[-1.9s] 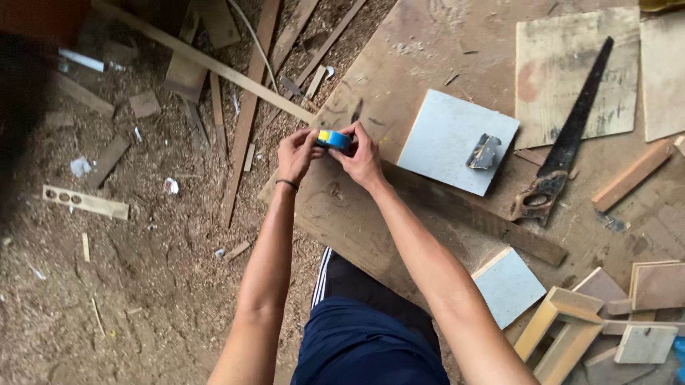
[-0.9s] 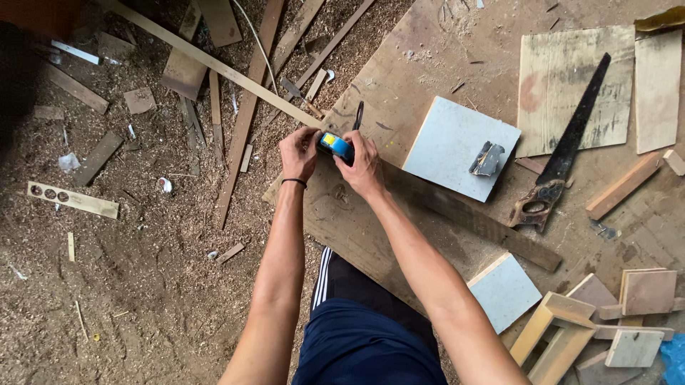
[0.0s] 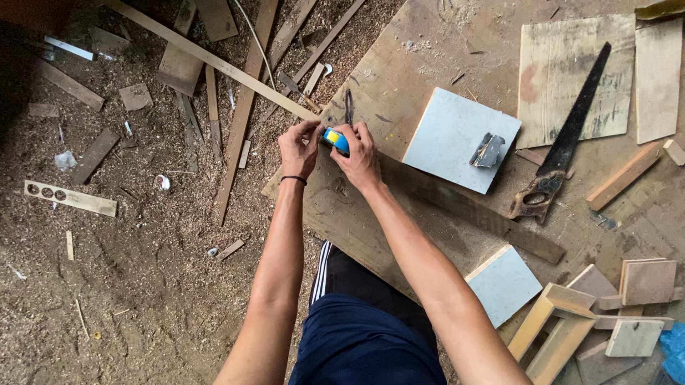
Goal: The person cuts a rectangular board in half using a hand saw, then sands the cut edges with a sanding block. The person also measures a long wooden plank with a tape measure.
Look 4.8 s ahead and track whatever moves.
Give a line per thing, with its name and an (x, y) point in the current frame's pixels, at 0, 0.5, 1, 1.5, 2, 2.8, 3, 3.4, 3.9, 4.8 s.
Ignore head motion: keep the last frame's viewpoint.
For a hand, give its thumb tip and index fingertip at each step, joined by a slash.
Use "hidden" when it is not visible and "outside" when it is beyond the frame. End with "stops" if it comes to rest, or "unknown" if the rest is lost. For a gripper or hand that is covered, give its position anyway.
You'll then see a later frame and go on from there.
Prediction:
blue and yellow tape measure: (336, 140) (336, 140) (334, 140) (333, 140) (334, 133) (356, 157) (378, 173) (406, 204) (431, 220) (470, 222)
left hand: (321, 129)/(317, 122) (321, 132)/(319, 129) (323, 132)/(319, 130) (320, 132)/(318, 129) (321, 133)/(315, 131) (345, 147)/(345, 149) (366, 159)/(360, 165) (389, 184)/(383, 191) (419, 196)/(405, 208) (361, 149)/(355, 155)
right hand: (333, 150)/(338, 131) (335, 149)/(336, 131) (333, 153)/(336, 130) (333, 152)/(337, 132) (325, 129)/(334, 124) (358, 151)/(357, 142) (381, 166)/(373, 154) (415, 194)/(396, 183) (451, 211)/(428, 192) (456, 220)/(462, 207)

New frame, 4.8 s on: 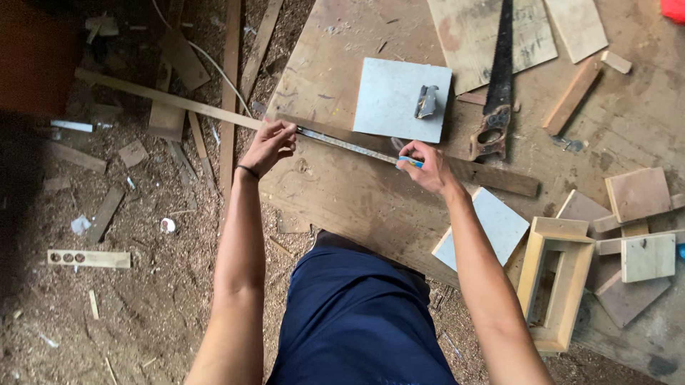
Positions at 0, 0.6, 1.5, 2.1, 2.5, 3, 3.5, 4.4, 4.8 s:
blue and yellow tape measure: (411, 163) (344, 147) (454, 152) (483, 161) (502, 163) (558, 176) (566, 180) (555, 179) (557, 178)
left hand: (291, 127)/(290, 134) (255, 122)/(251, 122) (266, 113)/(263, 111) (397, 168)/(404, 151) (442, 183)/(444, 151) (462, 179)/(466, 151) stops
right hand: (396, 164)/(401, 153) (340, 157)/(346, 140) (445, 167)/(449, 153) (470, 171)/(476, 155) (484, 172)/(490, 158) (536, 186)/(542, 171) (545, 189)/(548, 174) (536, 188)/(540, 173) (537, 187)/(543, 170)

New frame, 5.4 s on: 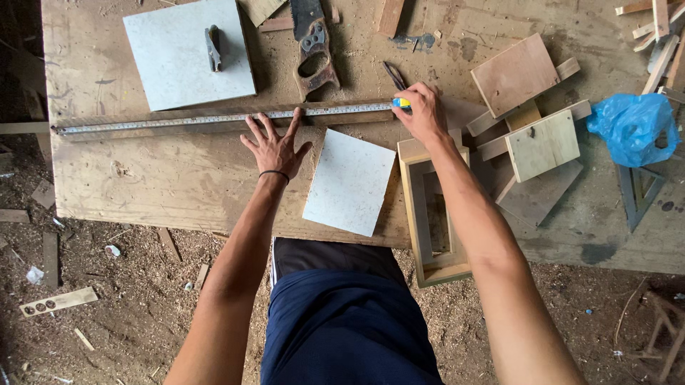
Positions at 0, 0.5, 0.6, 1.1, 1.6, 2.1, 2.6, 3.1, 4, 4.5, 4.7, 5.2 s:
blue and yellow tape measure: (401, 104) (402, 107) (402, 107) (393, 107) (416, 103) stops
dark gray sanding block: (214, 48) (214, 48) (214, 48) (214, 48) (214, 48) (214, 48) (214, 48) (214, 48) (214, 48) (231, 58) (262, 27) (269, 55)
left hand: (312, 144)/(297, 109) (312, 145)/(298, 109) (312, 145)/(297, 110) (308, 148)/(292, 109) (291, 151)/(274, 112) (279, 149)/(274, 115) (283, 151)/(277, 118) (267, 147)/(261, 118) (190, 160)/(159, 135) (178, 159)/(156, 136) stops
right hand: (396, 110)/(398, 97) (402, 116)/(399, 96) (402, 116)/(397, 97) (382, 113)/(388, 96) (321, 111)/(322, 104) (295, 124)/(292, 118) (303, 139)/(296, 120) (303, 141)/(296, 123) (294, 127)/(296, 124) (231, 66)/(240, 64) (261, 38)/(267, 46) (249, 63)/(252, 63)

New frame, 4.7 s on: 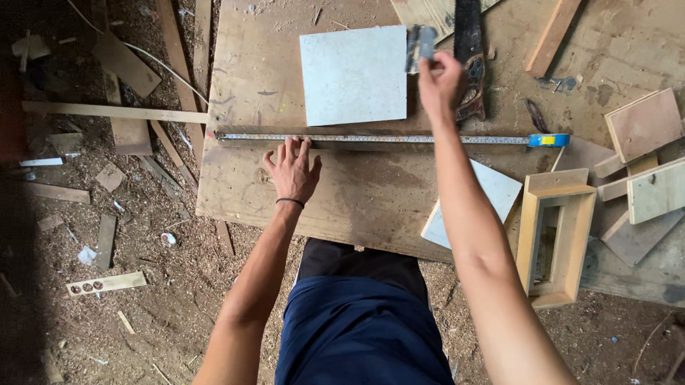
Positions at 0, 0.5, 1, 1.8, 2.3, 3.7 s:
dark gray sanding block: (421, 48) (424, 75) stops
small metal nail: (317, 16) (317, 16) (317, 16) (325, 5) (302, 120) (321, 146)
left hand: (318, 159)/(306, 138) (316, 162)/(309, 137) (297, 133)/(288, 110) (287, 144)/(285, 128) (304, 167)/(291, 132) (306, 168)/(286, 135)
right hand: (423, 59)/(423, 66) (413, 80)/(415, 81) (316, 39)/(324, 40) (320, 3)/(329, 5) (305, 121)/(306, 119) (326, 151)/(330, 152)

